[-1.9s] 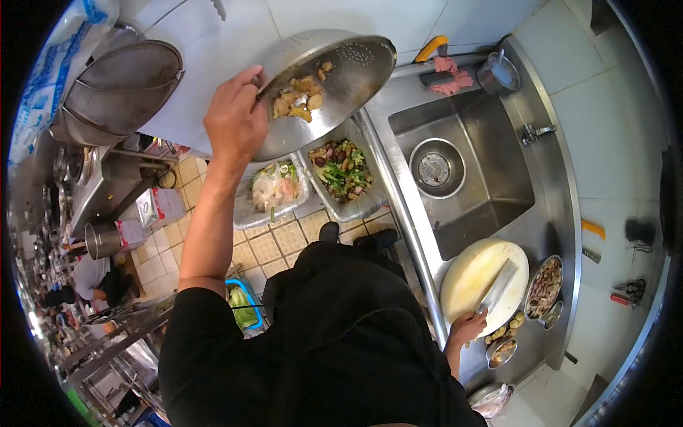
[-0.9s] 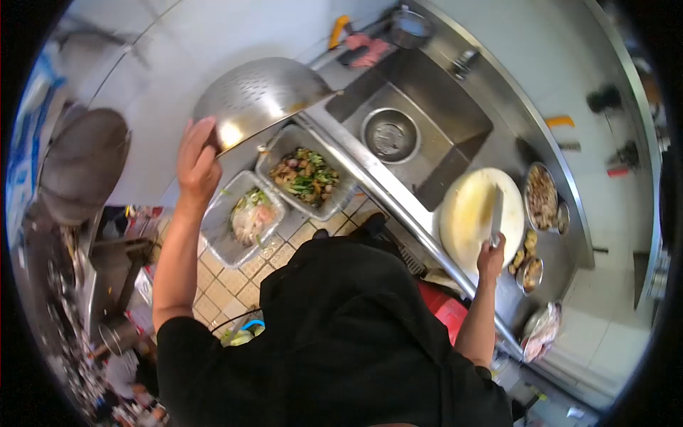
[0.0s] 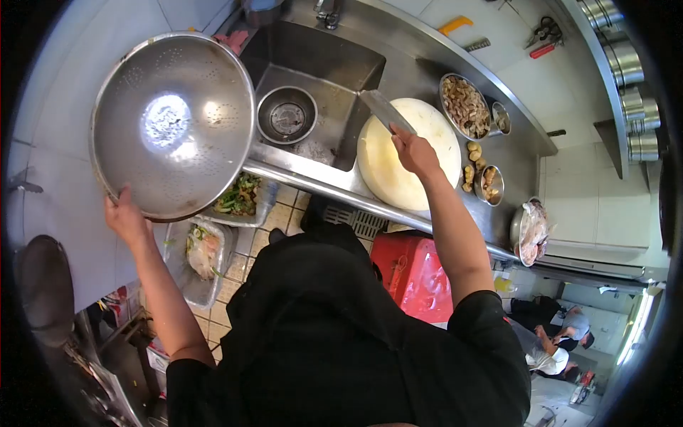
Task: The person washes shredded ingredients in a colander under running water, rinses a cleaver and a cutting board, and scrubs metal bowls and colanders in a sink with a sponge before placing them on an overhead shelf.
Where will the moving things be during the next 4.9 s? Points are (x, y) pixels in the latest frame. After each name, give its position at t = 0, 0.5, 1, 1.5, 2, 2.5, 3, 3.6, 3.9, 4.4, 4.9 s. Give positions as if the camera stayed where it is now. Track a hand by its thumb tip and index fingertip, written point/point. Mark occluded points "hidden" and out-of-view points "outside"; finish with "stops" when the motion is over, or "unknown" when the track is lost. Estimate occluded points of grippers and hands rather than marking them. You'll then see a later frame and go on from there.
large steel colander: (173, 126) (176, 147) (189, 134) (256, 90) (279, 93) (291, 110) (283, 112) stops
cleaver with wooden handle: (386, 113) (383, 156) (445, 199) (415, 93) (426, 103) (418, 100) (418, 122) (413, 123) (386, 69) (319, 46) (332, 46)
chrome faucet handle: (330, 19) (330, 19) (330, 19) (330, 19) (330, 19) (330, 19) (330, 19) (319, 28) (326, 25) stops
left hand: (123, 184)/(117, 177) (139, 199)/(133, 192) (146, 187)/(142, 182) (195, 121)/(191, 118) (229, 100)/(229, 98) (253, 101)/(246, 104) (310, 18)/(307, 20) (313, 32)/(318, 22) (316, 6)/(324, 14) (296, 51)/(296, 57) (311, 32)/(311, 33)
right hand: (397, 139)/(395, 127) (390, 193)/(390, 175) (451, 232)/(454, 218) (424, 129)/(422, 114) (437, 132)/(433, 119) (422, 134)/(421, 121) (418, 155)/(415, 144) (418, 154)/(419, 143) (398, 101)/(397, 90) (336, 74)/(332, 64) (353, 78)/(349, 64)

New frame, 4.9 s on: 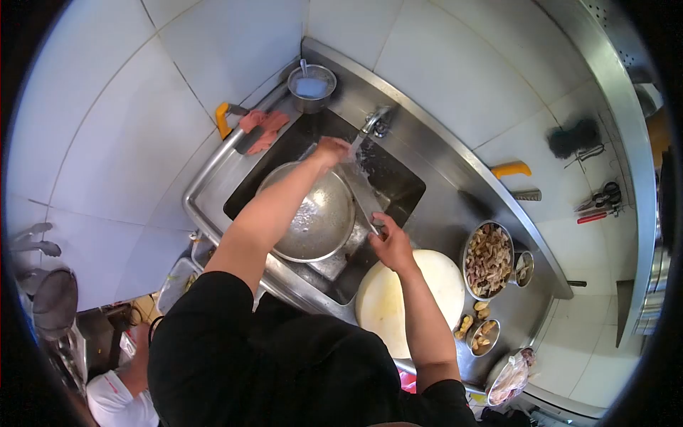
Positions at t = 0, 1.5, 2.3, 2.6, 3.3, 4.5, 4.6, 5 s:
large steel colander: (307, 213) (307, 212) (328, 205) (327, 181) (317, 194) (338, 218) (327, 216) (334, 206)
cleaver with wooden handle: (360, 190) (457, 127) (469, 137) stops
left hand: (351, 146)/(352, 147) (303, 168)/(305, 159) (337, 191)/(339, 190) (316, 170)/(324, 165) (273, 175)/(269, 188) (357, 177)/(353, 151) (363, 183)/(361, 153) (320, 170)/(312, 152)
right hand: (372, 233)/(375, 211) (473, 125)/(474, 119) (360, 131)/(354, 136) (345, 122)/(343, 134) (350, 216)/(353, 197) (392, 203)/(396, 195) (375, 200)/(378, 194) (372, 202)/(380, 193)

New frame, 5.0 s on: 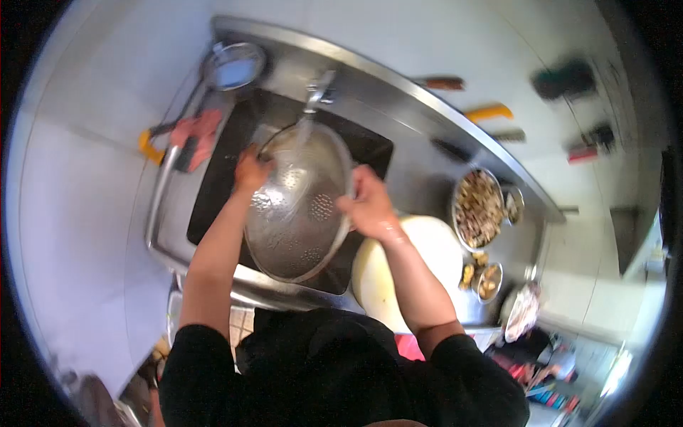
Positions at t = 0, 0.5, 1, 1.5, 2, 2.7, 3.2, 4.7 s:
large steel colander: (299, 202) (314, 197) (280, 193) (281, 208) stops
smaller steel colander: (477, 209) (477, 209) (473, 206) (477, 204) (358, 199) (294, 195) (280, 187) (302, 150)
pile of shredded meat: (477, 209) (477, 209) (473, 205) (477, 204) (359, 199) (280, 206) (265, 216) (281, 207)
left hand: (272, 160)/(257, 142) (262, 156)/(258, 162) (230, 180)/(226, 179) (233, 215)/(233, 206) (235, 201)/(234, 201) (235, 201)/(236, 207) (233, 200)/(234, 209) (234, 200)/(228, 204)
right hand: (340, 197)/(346, 183) (424, 221)/(428, 219) (475, 235)/(468, 230) (488, 243)/(484, 232) (402, 212)/(400, 196) (309, 192)/(315, 181) (297, 198)/(294, 195) (354, 219)/(349, 218)

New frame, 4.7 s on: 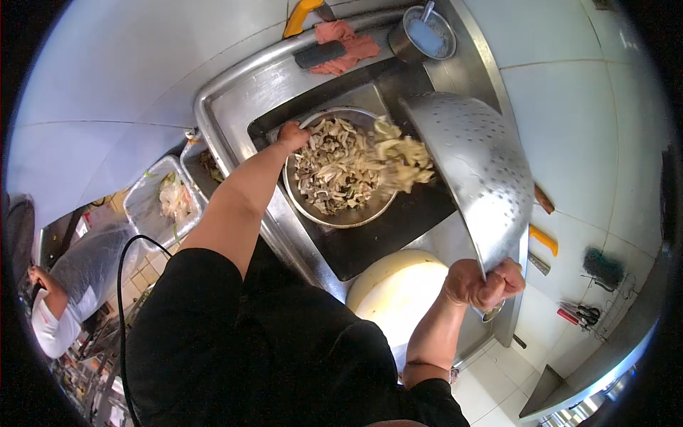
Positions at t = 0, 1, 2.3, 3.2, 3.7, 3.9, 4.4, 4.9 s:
large steel colander: (341, 168) (336, 171) (344, 167) (343, 167) (373, 162) stops
smaller steel colander: (475, 176) (397, 135) (423, 171) (416, 171) stops
pile of shredded meat: (341, 165) (331, 173) (343, 165) (342, 164) (370, 159) (371, 159) (368, 155) (363, 158)
left hand: (313, 127)/(300, 125) (311, 128)/(303, 129) (313, 123)/(305, 112) (305, 120)/(294, 122) (342, 120)/(331, 122) (347, 121)/(338, 121) (341, 124)/(335, 126) (341, 124)/(334, 125)
right hand: (493, 267)/(488, 264) (429, 171)/(435, 160) (445, 172)/(448, 164) (402, 149)/(403, 154) (417, 183)/(420, 184) (415, 176)/(427, 173) (352, 165)/(368, 138) (373, 133)/(386, 119)

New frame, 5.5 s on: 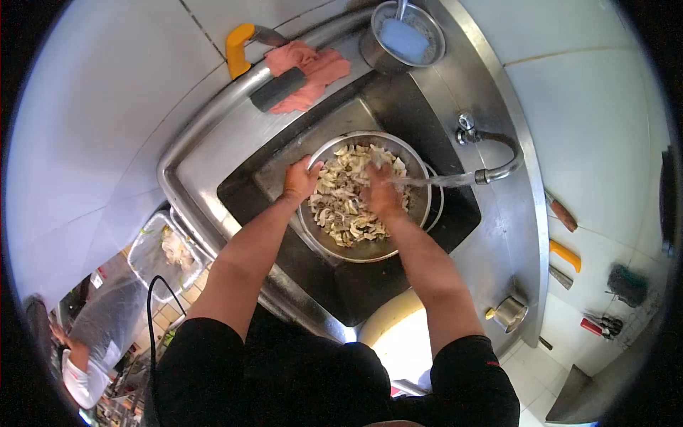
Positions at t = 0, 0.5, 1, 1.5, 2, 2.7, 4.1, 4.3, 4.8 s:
right hand: (368, 187)/(370, 165) (313, 190)/(325, 164) (367, 232)/(372, 204) (375, 195)/(384, 173) (381, 166)/(388, 151) (360, 201)/(362, 177) (368, 194)/(387, 186) (372, 170)/(380, 170) (380, 166)/(398, 162)

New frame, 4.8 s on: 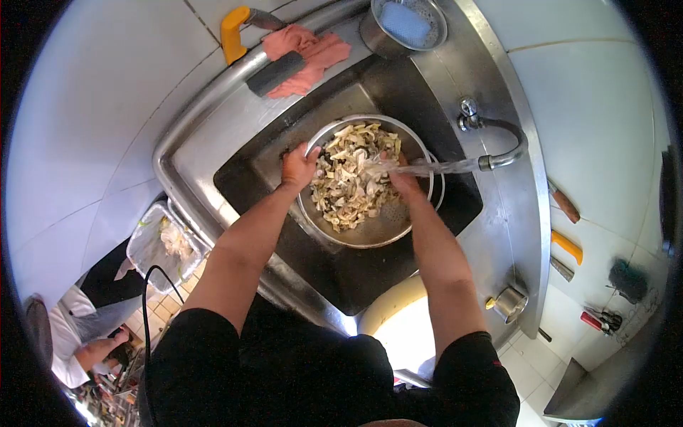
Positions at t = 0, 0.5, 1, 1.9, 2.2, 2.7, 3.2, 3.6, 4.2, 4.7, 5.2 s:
large steel colander: (366, 181) (366, 181) (366, 181) (366, 181) (365, 181) (367, 182) (365, 181) (365, 181) (363, 184) (433, 233) (408, 258)
pile of shredded meat: (354, 175) (351, 172) (349, 175) (356, 178) (357, 178) (350, 178) (351, 178) (353, 177) (355, 180) (425, 228) (406, 254)
left hand: (319, 147)/(311, 151) (315, 150)/(312, 148) (314, 151)/(311, 148) (314, 153)/(312, 148) (313, 153)/(311, 148) (313, 152)/(310, 149) (312, 151)/(309, 146) (312, 150)/(310, 144) (313, 146)/(313, 139) (434, 145)/(420, 136) (397, 191)/(423, 166)
right hand: (381, 152)/(399, 148) (344, 180)/(372, 164) (374, 183)/(385, 164) (410, 183)/(413, 172) (408, 171)/(414, 165) (381, 146)/(377, 142) (379, 160)/(376, 159) (389, 172)/(385, 168) (415, 206)/(418, 208) (466, 291)/(468, 281) (437, 300)/(435, 295)

